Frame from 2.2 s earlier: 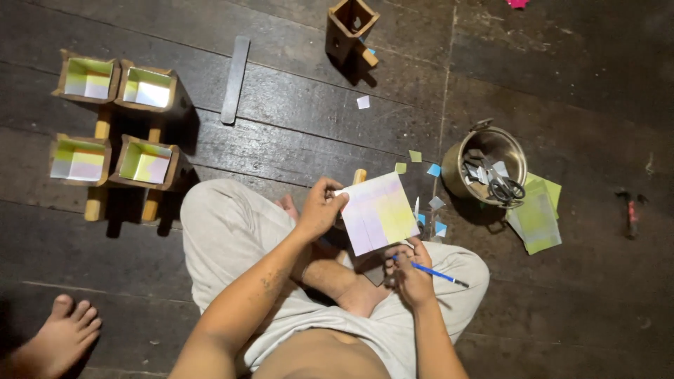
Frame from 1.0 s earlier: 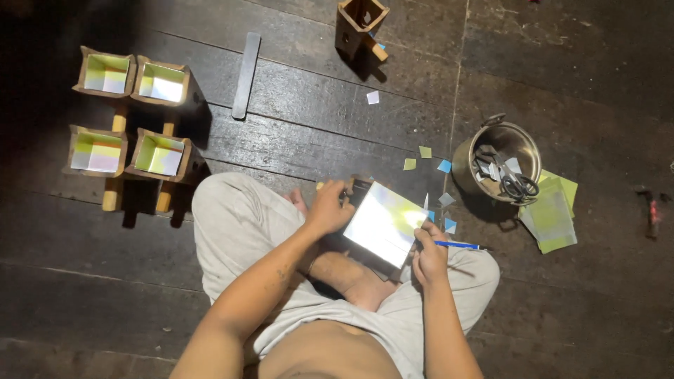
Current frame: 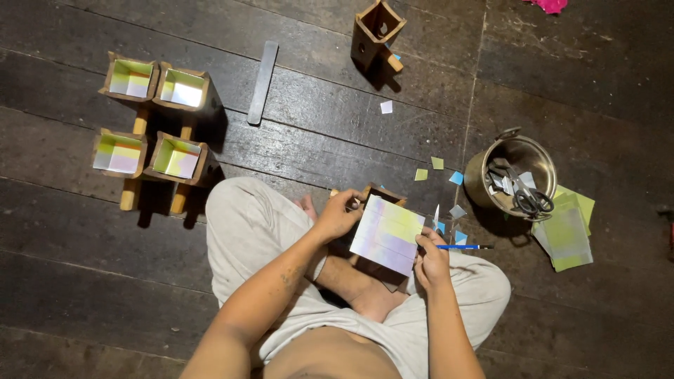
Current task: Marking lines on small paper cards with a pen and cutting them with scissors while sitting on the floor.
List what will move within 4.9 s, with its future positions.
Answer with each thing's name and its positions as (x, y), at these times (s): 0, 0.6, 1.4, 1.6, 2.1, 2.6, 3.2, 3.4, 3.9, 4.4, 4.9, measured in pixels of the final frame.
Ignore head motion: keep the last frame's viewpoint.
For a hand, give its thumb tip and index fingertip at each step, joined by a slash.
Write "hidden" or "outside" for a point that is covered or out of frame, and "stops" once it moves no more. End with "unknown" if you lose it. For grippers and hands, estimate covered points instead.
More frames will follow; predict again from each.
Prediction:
yellow and lilac square card: (388, 235) (386, 231) (373, 227) (371, 226) (369, 230) (376, 235) stops
blue pen: (461, 247) (458, 244) (442, 232) (438, 229) (431, 230) (436, 232) (428, 228) (432, 228) (435, 229) (438, 228) (437, 222)
left hand: (362, 212)/(363, 200) (361, 208)/(359, 189) (365, 201)/(361, 183) (358, 201)/(359, 183) (359, 203)/(355, 192) (358, 207)/(357, 194) (359, 204)/(357, 197) stops
right hand: (419, 237)/(417, 229) (417, 234)/(417, 225) (406, 228)/(406, 212) (403, 228)/(406, 204) (400, 226)/(403, 207) (400, 223)/(405, 209) (398, 214)/(403, 204) (396, 218)/(400, 209) (401, 217)/(403, 210) (404, 214)/(404, 209) (406, 213)/(403, 210)

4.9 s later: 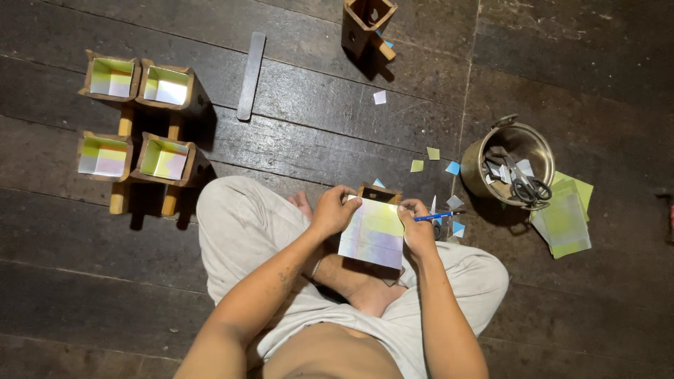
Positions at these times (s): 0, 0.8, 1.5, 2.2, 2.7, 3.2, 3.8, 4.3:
blue pen: (435, 216) (431, 213) (432, 211) (397, 208) (397, 204) (396, 203) (397, 202) (429, 218)
wooden box with peg: (378, 198) (381, 201) (378, 201) (357, 187) (352, 183) (349, 184) (350, 184) (362, 194)
right hand: (402, 207)/(400, 204) (401, 208)/(398, 205) (402, 207)/(400, 204) (372, 204)/(374, 198) (370, 201)/(373, 196) (371, 202)/(374, 199) (370, 200)/(373, 197) (400, 208)/(404, 208)

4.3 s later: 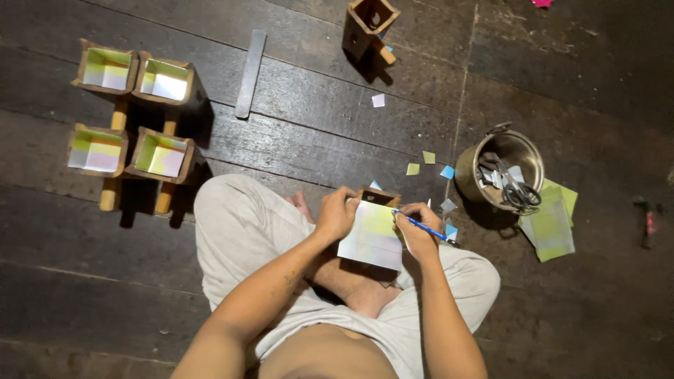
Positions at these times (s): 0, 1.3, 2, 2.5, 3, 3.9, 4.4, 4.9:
yellow and lilac square card: (372, 234) (372, 234) (372, 233) (369, 227) (366, 196) (402, 205) (431, 230) (438, 240)
wooden box with peg: (378, 200) (372, 203) (373, 202) (374, 203) (365, 232) stops
black-handled scissors: (430, 207) (430, 207) (430, 207) (430, 207) (419, 234) (420, 298) (407, 348) (405, 342)
left hand: (356, 202)/(356, 199) (356, 201)/(355, 198) (357, 201)/(356, 198) (350, 195)/(350, 191) (323, 193)/(320, 188) (364, 250)/(357, 204) (387, 284)/(383, 228) (393, 290)/(390, 237)
right hand: (395, 216)/(400, 216) (401, 213)/(403, 213) (400, 212)/(402, 210) (424, 237)/(421, 216) (422, 230)/(425, 213) (416, 291)/(442, 251) (394, 340)/(384, 281) (398, 341)/(390, 295)

